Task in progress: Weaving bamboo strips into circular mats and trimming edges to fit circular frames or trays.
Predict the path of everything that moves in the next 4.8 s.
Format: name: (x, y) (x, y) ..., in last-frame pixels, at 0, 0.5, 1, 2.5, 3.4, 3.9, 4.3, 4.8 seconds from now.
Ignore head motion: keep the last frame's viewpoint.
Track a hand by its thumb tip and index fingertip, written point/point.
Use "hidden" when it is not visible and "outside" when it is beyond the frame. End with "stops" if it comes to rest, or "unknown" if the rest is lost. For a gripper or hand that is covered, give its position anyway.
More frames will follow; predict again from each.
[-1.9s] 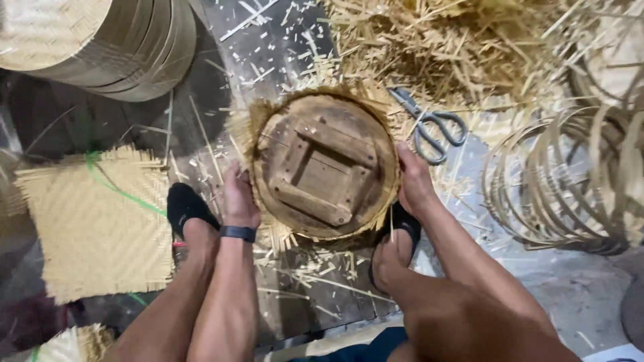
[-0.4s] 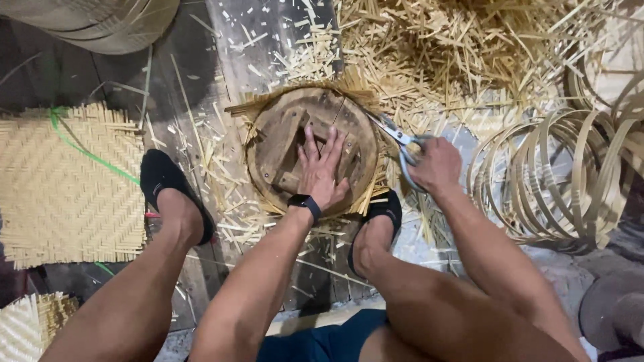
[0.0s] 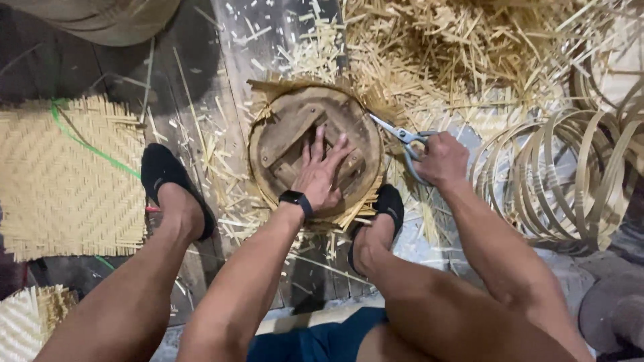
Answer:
round wooden mold: (315, 153) (313, 157) (315, 157) (312, 166) stops
metal scissors: (406, 141) (398, 140) (384, 128) (384, 138) (390, 139) (371, 128) (385, 133) (373, 124)
round woven bamboo tray: (315, 153) (313, 157) (315, 157) (312, 166) stops
left hand: (336, 194)/(350, 147) (365, 175)/(317, 141) (353, 191)/(327, 144) (356, 181)/(319, 129) (328, 219)/(345, 161) (355, 154)/(304, 148) (355, 189)/(320, 152) (346, 207)/(326, 158)
right hand: (408, 152)/(422, 143) (392, 149)/(413, 132) (390, 142)/(408, 125) (382, 156)/(410, 139) (389, 151)/(414, 144) (371, 144)/(394, 120) (382, 149)/(404, 132) (375, 141)/(394, 120)

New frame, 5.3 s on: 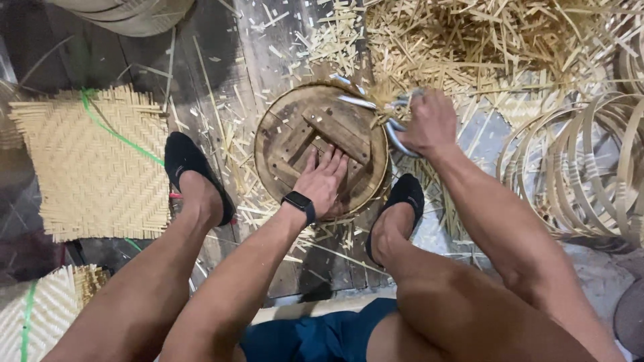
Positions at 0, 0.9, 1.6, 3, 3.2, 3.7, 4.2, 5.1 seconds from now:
round wooden mold: (321, 152) (326, 157) (333, 166) (329, 125) (329, 131) (366, 125) (385, 141) (355, 182)
metal scissors: (387, 111) (398, 112) (460, 111) stops
round woven bamboo tray: (321, 152) (329, 156) (342, 161) (329, 127) (328, 135) (332, 109) (278, 109) (326, 98)
left hand: (333, 187)/(341, 155) (319, 196)/(339, 178) (355, 101)/(345, 104) (311, 194)/(303, 193) (308, 187)/(301, 188) (304, 149)/(281, 119) (169, 81)/(191, 120) (328, 191)/(338, 163)
right hand: (400, 127)/(423, 115) (407, 129)/(421, 114) (382, 160)/(386, 162) (387, 164)/(393, 161) (389, 158)/(404, 146) (395, 116)/(376, 115) (418, 153)/(396, 138) (408, 159)/(396, 170)

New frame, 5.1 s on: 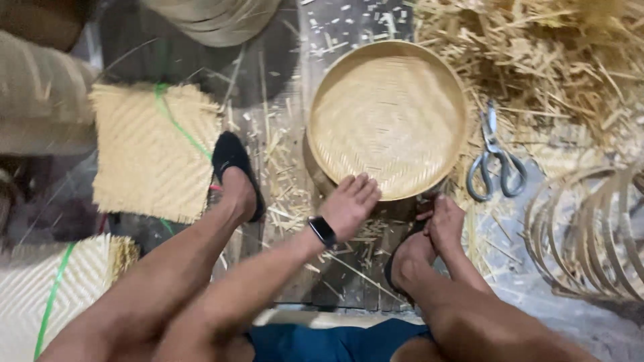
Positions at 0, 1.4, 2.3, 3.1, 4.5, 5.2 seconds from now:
round woven bamboo tray: (387, 120) outside stops
square woven bamboo mat: (156, 153) (157, 146) (282, 129) (359, 142) (359, 131) (351, 132)
green plastic strap: (179, 128) (179, 128) (303, 85) (430, 78) (523, 41) (523, 41)
left hand: (360, 208)/(375, 184) (226, 186)/(185, 161) (280, 196)/(299, 171) (302, 157)/(292, 155) (308, 150)/(304, 154) (299, 149)/(290, 149)
right hand: (440, 193)/(425, 202) (442, 195)/(432, 197) (485, 166)/(456, 166) (459, 131)/(460, 142) (361, 181)/(367, 146) (356, 180)/(358, 147)

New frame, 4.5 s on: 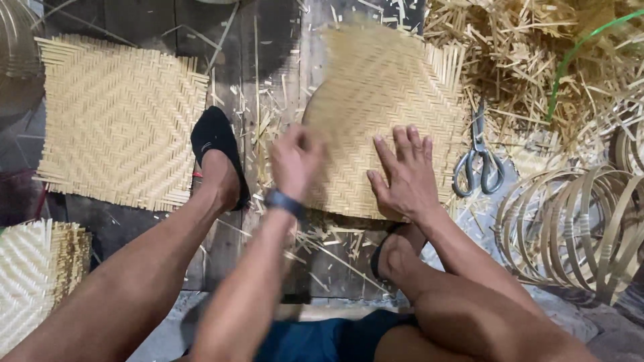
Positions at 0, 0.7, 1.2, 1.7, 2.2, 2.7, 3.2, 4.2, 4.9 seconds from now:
square woven bamboo mat: (384, 123) (372, 123) stops
thin bamboo hoop: hidden hidden hidden (641, 239) outside (536, 128) (441, 112) (416, 91) (362, 107)
left hand: (318, 137)/(313, 141) (305, 135)/(294, 134) (292, 142)/(276, 145) (284, 130)/(239, 107) (328, 123)/(305, 92) (373, 106)/(413, 98) (296, 86)/(325, 107) (289, 100)/(305, 145) (281, 92)/(278, 85)
right hand: (369, 173)/(378, 137) (366, 172)/(370, 137) (437, 165)/(465, 134) (629, 286)/(627, 285) outside outside outside/(602, 104) (534, 111)/(505, 111) (441, 112)/(444, 98)

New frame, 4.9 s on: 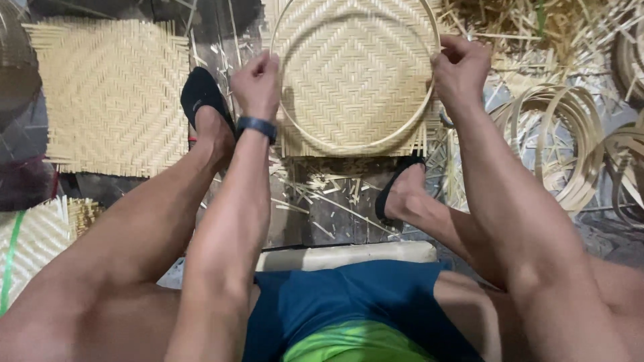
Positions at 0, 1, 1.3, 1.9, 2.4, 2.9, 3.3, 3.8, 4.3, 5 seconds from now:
square woven bamboo mat: (352, 68) (352, 68) (352, 68) (367, 63) (363, 85) (356, 95) (358, 100) (353, 87) (345, 94) (355, 110)
thin bamboo hoop: (354, 65) (357, 72) (352, 72) (367, 70) (361, 90) (355, 98) (358, 101) (353, 89) (346, 95) (355, 110)
left hand: (270, 58)/(266, 52) (288, 80)/(280, 75) (283, 82)/(276, 75) outside outside/(346, 21) outside/(348, 22) (302, 15)/(292, 24) (241, 70)/(244, 85) (250, 66)/(274, 78) (276, 64)/(282, 74)
right hand: (434, 55)/(436, 40) (428, 70)/(432, 62) (427, 76)/(433, 69) (333, 157)/(331, 110) outside (419, 23)/(415, 56) (421, 29)/(413, 64) (551, 33)/(553, 57) (427, 75)/(417, 97) (451, 97)/(434, 99)

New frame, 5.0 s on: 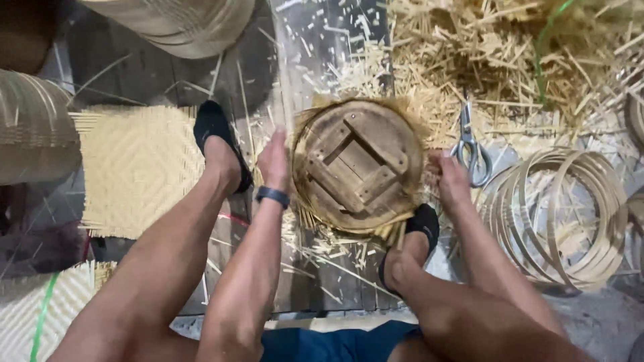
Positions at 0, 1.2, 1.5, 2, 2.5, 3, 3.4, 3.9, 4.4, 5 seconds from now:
metal scissors: (468, 144) (434, 157) (419, 132) (433, 141) (440, 147) (437, 150) (435, 150) (428, 141) (421, 136) (425, 137)
square woven bamboo mat: (357, 166) (345, 160) (349, 161) (350, 167) (349, 169) (349, 169) (349, 170) (345, 165) (350, 167) (344, 166)
thin bamboo hoop: (357, 166) (345, 162) (349, 161) (350, 167) (349, 169) (349, 169) (349, 170) (345, 165) (350, 167) (344, 166)
left hand: (281, 134)/(289, 139) (378, 188)/(371, 139) (375, 195)/(380, 148) (355, 209)/(386, 170) (391, 204)/(368, 158) (367, 225)/(373, 174) (350, 223)/(371, 183) (393, 180)/(357, 135) (379, 196)/(372, 142) (354, 208)/(374, 162)
right hand: (445, 154)/(431, 154) (437, 168)/(446, 154) (417, 144)/(448, 136) (448, 157)/(457, 154) (434, 168)/(463, 162) (438, 164)/(462, 152) (441, 160)/(461, 150) (435, 155)/(456, 141) (439, 154)/(443, 135) (437, 148)/(448, 137)

